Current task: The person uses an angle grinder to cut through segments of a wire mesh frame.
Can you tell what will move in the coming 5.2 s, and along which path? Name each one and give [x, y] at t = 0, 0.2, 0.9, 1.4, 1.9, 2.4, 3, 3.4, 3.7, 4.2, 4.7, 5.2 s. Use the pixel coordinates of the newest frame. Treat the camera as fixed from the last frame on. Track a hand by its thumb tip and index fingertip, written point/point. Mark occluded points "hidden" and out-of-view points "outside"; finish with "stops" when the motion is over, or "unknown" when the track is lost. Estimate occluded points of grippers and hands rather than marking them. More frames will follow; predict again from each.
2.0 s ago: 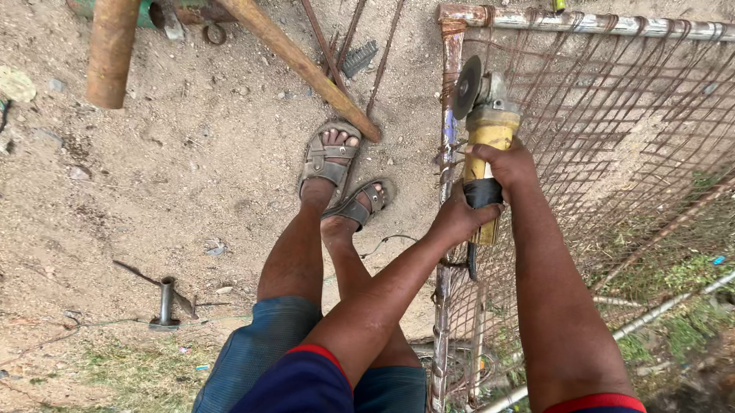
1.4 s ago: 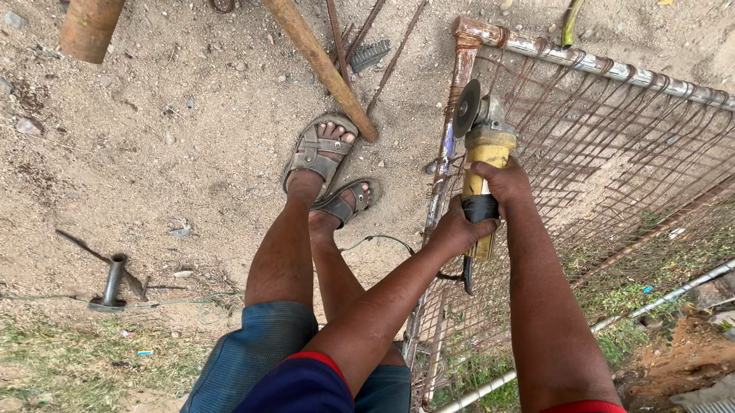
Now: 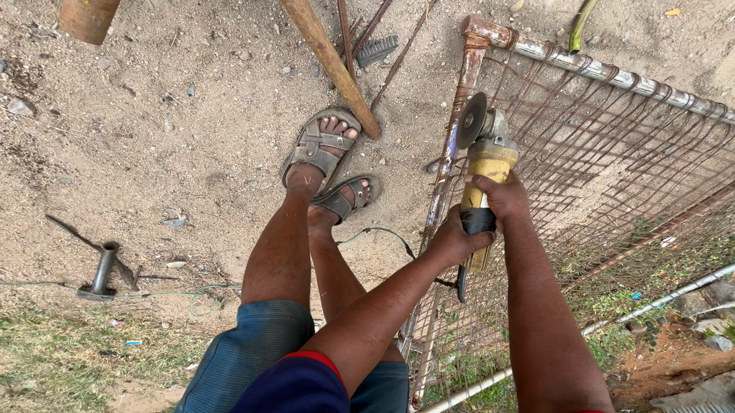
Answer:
yellow angle grinder: [487, 170] [492, 157] [496, 143] [491, 140] [493, 151] [493, 150] [504, 101] [509, 127] [509, 121] [510, 114] [508, 114] [518, 121]
left hand: [493, 240]/[470, 212] [498, 226]/[472, 199] [501, 214]/[475, 190] [497, 211]/[469, 184] [498, 222]/[470, 192] [497, 221]/[470, 190] [495, 172]/[465, 139] [481, 194]/[460, 153] [499, 190]/[476, 158] [509, 182]/[482, 157] [507, 180]/[480, 156] [503, 194]/[481, 161]
right hand: [469, 181]/[490, 171] [474, 168]/[496, 159] [479, 154]/[496, 147] [474, 152]/[493, 145] [478, 163]/[497, 152] [477, 160]/[493, 149] [489, 105]/[501, 106] [497, 127]/[495, 127] [493, 129]/[503, 127] [493, 124]/[509, 123] [491, 123]/[506, 121] [507, 124]/[512, 122]

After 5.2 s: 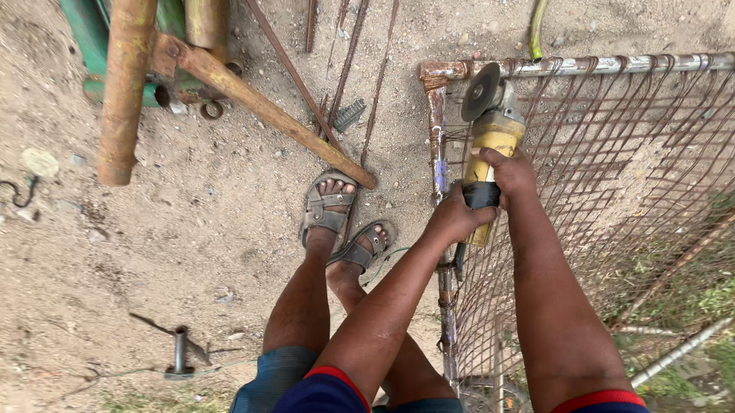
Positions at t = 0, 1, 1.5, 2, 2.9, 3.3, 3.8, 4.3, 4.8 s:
yellow angle grinder: [491, 145] [532, 265] [478, 174] [447, 136] [455, 133] [450, 134] [446, 135] [444, 134] [431, 144]
left hand: [495, 219]/[469, 190] [500, 348]/[477, 264] [465, 231]/[442, 171] [433, 177]/[412, 140] [439, 175]/[412, 132] [434, 176]/[407, 130] [426, 178]/[398, 128] [427, 177]/[400, 131] [415, 187]/[395, 135]
right hand: [481, 150]/[491, 145] [532, 263]/[518, 248] [471, 163]/[457, 167] [441, 125]/[428, 137] [452, 118]/[439, 132] [445, 121]/[432, 137] [441, 121]/[429, 134] [438, 120]/[426, 134] [428, 132]/[416, 143]

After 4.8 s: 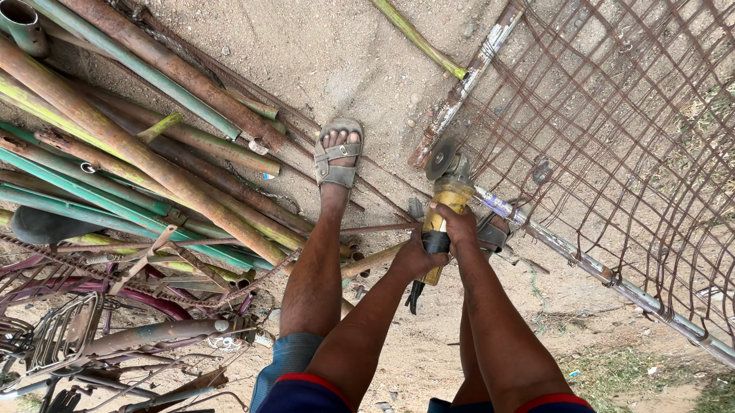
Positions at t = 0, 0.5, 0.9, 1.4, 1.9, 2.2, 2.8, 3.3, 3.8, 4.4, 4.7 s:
yellow angle grinder: [448, 202] [470, 164] [479, 150] [475, 158] [470, 165] [482, 157] [508, 119] [500, 124] [504, 117] [547, 193] [534, 119]
left hand: [450, 260]/[421, 223] [470, 229]/[436, 189] [480, 216]/[445, 181] [477, 223]/[443, 186] [467, 228]/[435, 194] [479, 222]/[444, 182] [506, 191]/[467, 152] [498, 196]/[458, 154] [502, 190]/[462, 150] [536, 271]/[494, 211] [529, 192]/[483, 143]
right hand: [435, 204]/[444, 200] [458, 166]/[466, 163] [464, 153]/[476, 151] [460, 163]/[471, 160] [457, 168]/[466, 164] [468, 159]/[476, 155] [491, 123]/[502, 121] [486, 129]/[495, 127] [489, 122]/[498, 120] [533, 191]/[535, 180] [520, 114]/[525, 109]

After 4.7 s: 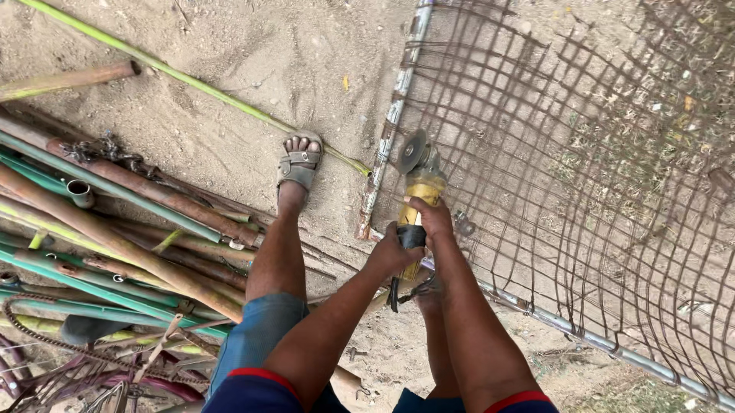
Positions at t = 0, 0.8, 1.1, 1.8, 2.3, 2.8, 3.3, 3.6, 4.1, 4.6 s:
yellow angle grinder: [420, 198] [415, 175] [415, 172] [414, 178] [416, 173] [422, 159] [424, 145] [424, 143] [420, 149] [426, 135]
left hand: [423, 252]/[392, 220] [423, 225]/[393, 204] [423, 224]/[395, 204] [423, 229]/[394, 208] [424, 225]/[394, 200] [431, 212]/[401, 190] [436, 198]/[405, 176] [436, 196]/[405, 176] [431, 201]/[402, 179] [437, 190]/[406, 169]
right hand: [408, 197]/[419, 191] [404, 178]/[419, 178] [404, 177]/[419, 176] [402, 182]/[416, 181] [404, 177]/[419, 175] [408, 164]/[422, 162] [411, 150]/[428, 149] [410, 148]/[428, 147] [408, 155]/[425, 154] [413, 140]/[429, 139]

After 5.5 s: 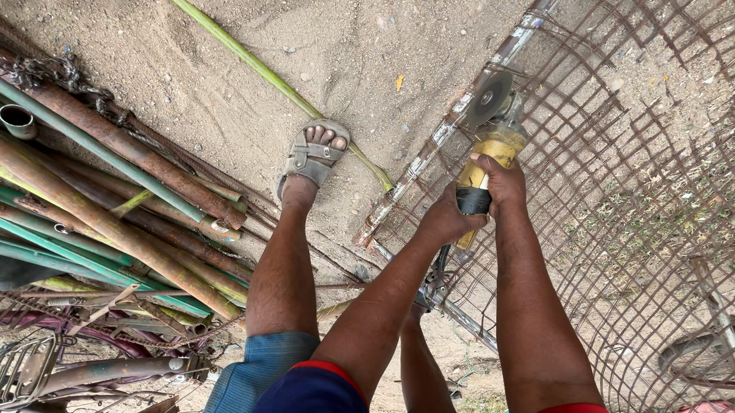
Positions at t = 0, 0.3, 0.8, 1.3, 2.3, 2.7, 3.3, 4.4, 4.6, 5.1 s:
yellow angle grinder: [490, 155] [485, 162] [494, 155] [506, 142] [504, 142] [497, 217] outside [601, 368] [599, 258] [550, 129]
left hand: [485, 225]/[451, 183] [478, 232]/[446, 187] [485, 226]/[450, 182] [498, 213]/[460, 169] [495, 216]/[460, 168] [473, 287]/[449, 231] outside outside/[495, 339] [543, 406]/[500, 268] [548, 204]/[511, 162]
right hand: [473, 159]/[489, 157] [469, 167]/[483, 162] [477, 159]/[492, 156] [489, 146]/[504, 143] [488, 149]/[502, 146] [485, 217]/[495, 213] outside/[413, 405] [589, 361]/[573, 318] [587, 253]/[580, 235] [534, 127]/[537, 130]

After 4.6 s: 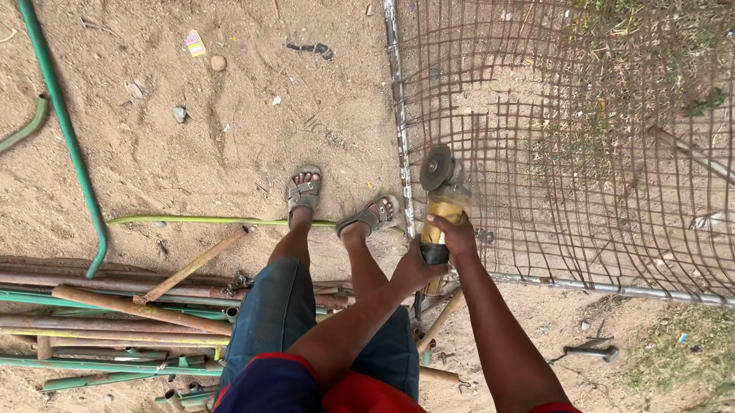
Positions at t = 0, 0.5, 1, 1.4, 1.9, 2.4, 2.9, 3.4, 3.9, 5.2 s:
yellow angle grinder: [442, 216] [432, 164] [433, 156] [433, 152] [433, 153] [433, 155] [434, 161] [431, 138] [429, 127] [429, 126]
left hand: [447, 273]/[420, 240] [448, 196]/[429, 187] [449, 184]/[433, 180] [450, 181]/[430, 176] [451, 183]/[430, 179] [451, 184]/[431, 180] [452, 188]/[432, 185] [450, 170]/[428, 165] [449, 160]/[426, 157] [448, 157]/[426, 153]
right hand: [432, 219]/[441, 209] [423, 170]/[432, 165] [426, 161]/[433, 158] [424, 158]/[433, 154] [423, 160]/[436, 156] [423, 161]/[436, 157] [425, 167]/[438, 163] [422, 145]/[435, 141] [420, 135]/[434, 130] [420, 133]/[433, 128]

